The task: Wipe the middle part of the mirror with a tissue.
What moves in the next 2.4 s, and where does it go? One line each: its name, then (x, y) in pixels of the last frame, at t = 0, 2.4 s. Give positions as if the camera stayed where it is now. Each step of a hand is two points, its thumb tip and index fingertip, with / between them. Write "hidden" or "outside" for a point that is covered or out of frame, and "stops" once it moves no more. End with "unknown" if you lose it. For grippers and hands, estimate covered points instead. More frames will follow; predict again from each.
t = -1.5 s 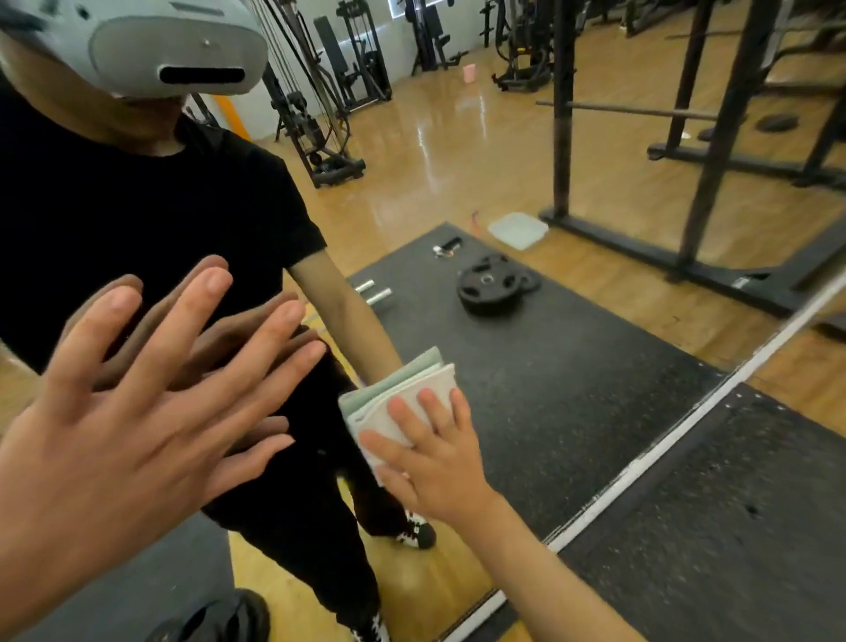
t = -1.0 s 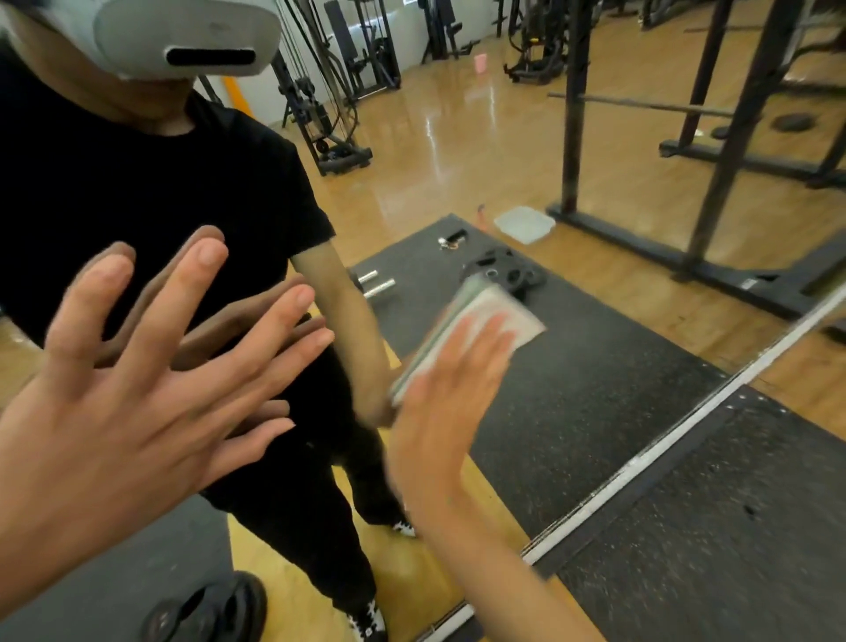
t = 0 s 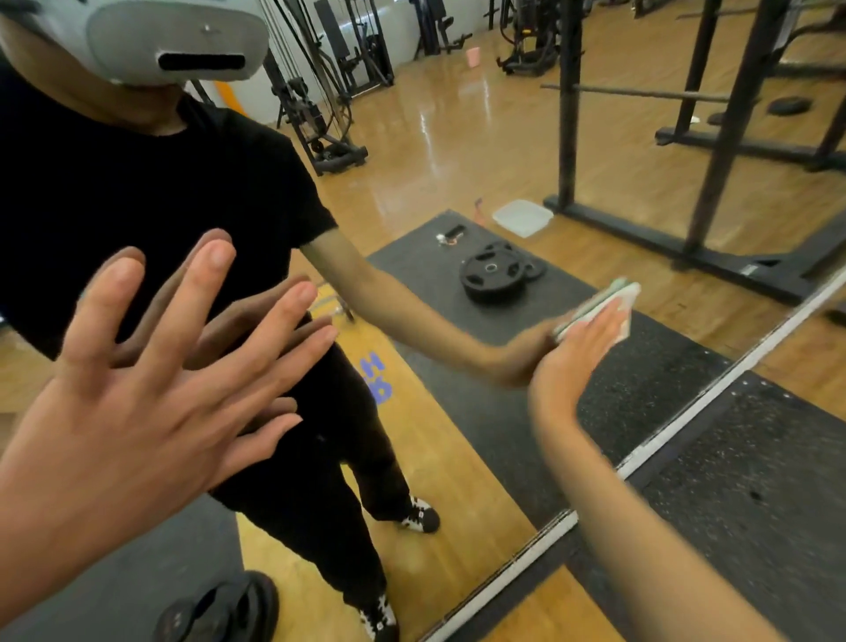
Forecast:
folded white tissue: (601, 315) (384, 527)
left hand: (158, 321)/(249, 301) (297, 416)/(317, 315)
right hand: (593, 314)/(623, 303) (355, 543)/(400, 511)

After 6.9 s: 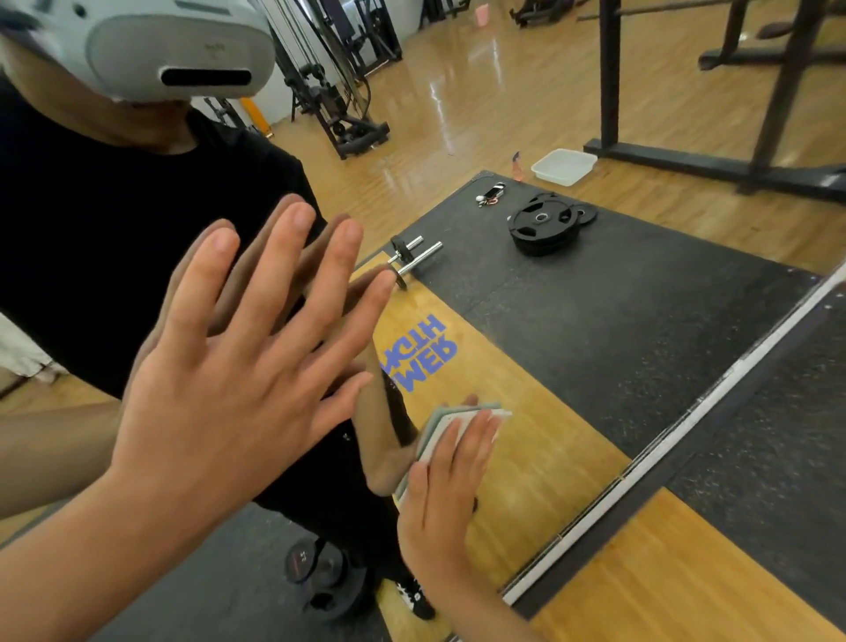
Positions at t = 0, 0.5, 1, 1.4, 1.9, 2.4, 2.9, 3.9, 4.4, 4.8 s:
folded white tissue: hidden hidden (584, 227) (504, 310) (481, 323) (428, 358) (417, 419) (392, 446) (456, 372) (369, 413)

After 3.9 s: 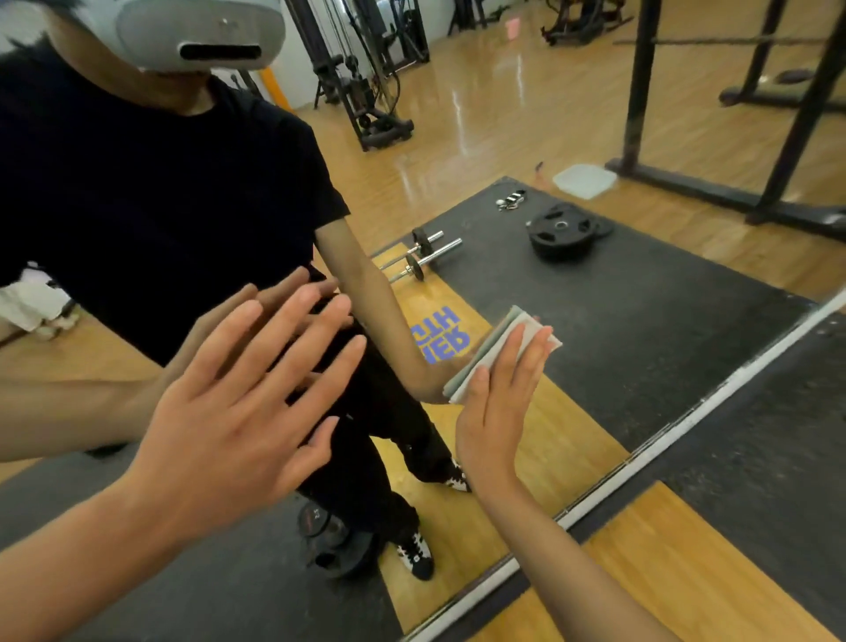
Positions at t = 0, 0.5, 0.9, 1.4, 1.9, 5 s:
folded white tissue: (504, 355) (562, 299) (497, 320) (404, 351) (340, 388) hidden
left hand: (328, 395)/(349, 317) (254, 423)/(262, 324) (248, 403)/(242, 325) (248, 395)/(215, 316) (243, 404)/(227, 324) unknown
right hand: (489, 361)/(527, 320) (552, 291)/(590, 275) unknown

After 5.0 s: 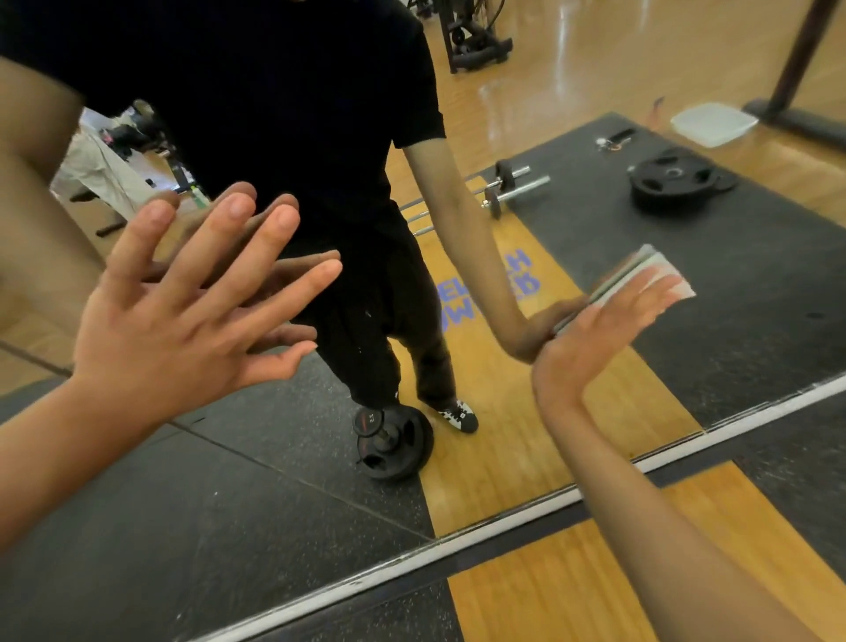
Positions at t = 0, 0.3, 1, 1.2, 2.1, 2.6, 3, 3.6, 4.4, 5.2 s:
folded white tissue: hidden (479, 380) (447, 404) (447, 407) (306, 412) (330, 331) (412, 293) (297, 431) (319, 412) (313, 482)

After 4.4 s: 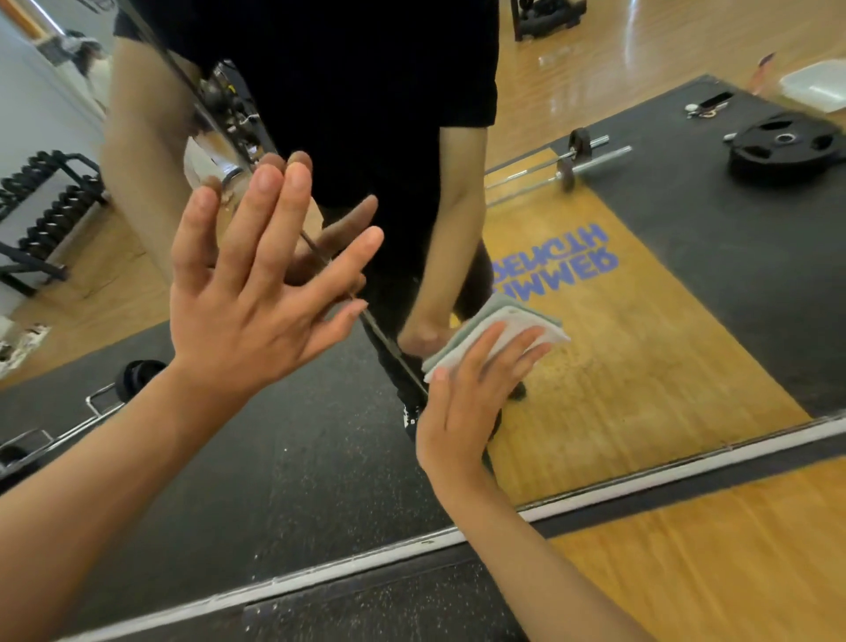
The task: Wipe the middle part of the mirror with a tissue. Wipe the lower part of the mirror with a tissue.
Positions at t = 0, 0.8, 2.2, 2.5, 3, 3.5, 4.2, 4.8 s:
folded white tissue: (497, 342) (461, 421) (517, 331) (519, 381) (519, 398) (523, 410) (490, 405) (508, 429)
left hand: (350, 274)/(351, 201) (360, 292)/(349, 210) (368, 282)/(351, 191) (390, 308)/(373, 234) (467, 461)/(452, 441) (458, 449)/(437, 440) stops
right hand: (451, 354)/(501, 316) (455, 428)/(495, 414) (504, 383)/(496, 324) (504, 426)/(480, 387) (497, 427)/(485, 405) (511, 423)/(491, 413) (476, 422)/(451, 406) (491, 440)/(480, 427)

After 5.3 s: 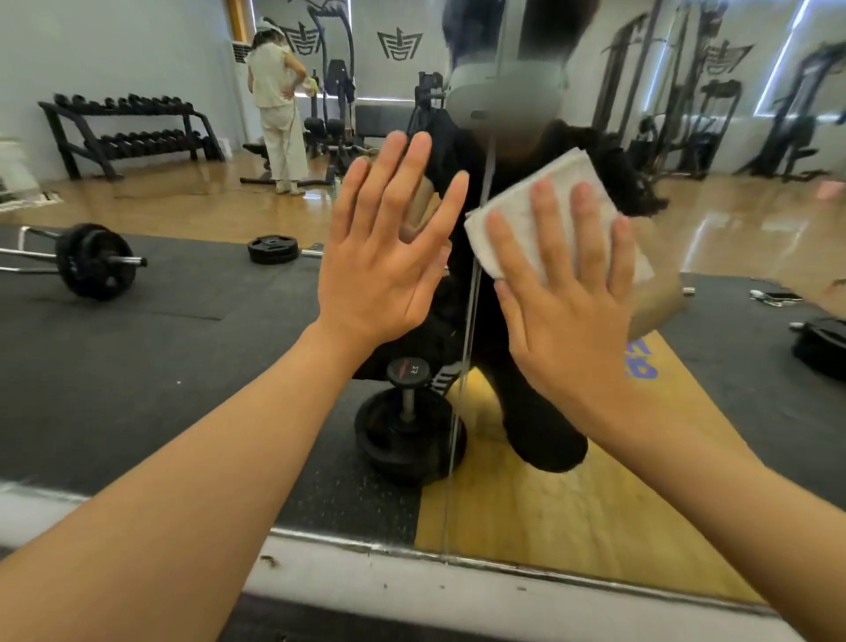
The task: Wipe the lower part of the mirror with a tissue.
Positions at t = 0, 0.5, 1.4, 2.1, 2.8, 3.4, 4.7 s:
folded white tissue: (558, 229) (540, 287) (537, 296) (509, 370) (468, 525) (537, 558) (570, 353)
left hand: (433, 229)/(442, 164) (429, 230)/(440, 165) (418, 293)/(413, 227) (406, 372)/(397, 325) (404, 370)/(392, 324) (403, 371)/(390, 321) (416, 372)/(400, 328)
right hand: (509, 271)/(510, 207) (499, 315)/(502, 260) (498, 329)/(502, 273) (490, 397)/(472, 362) (478, 542)/(433, 524) (550, 573)/(496, 548) (535, 379)/(536, 327)

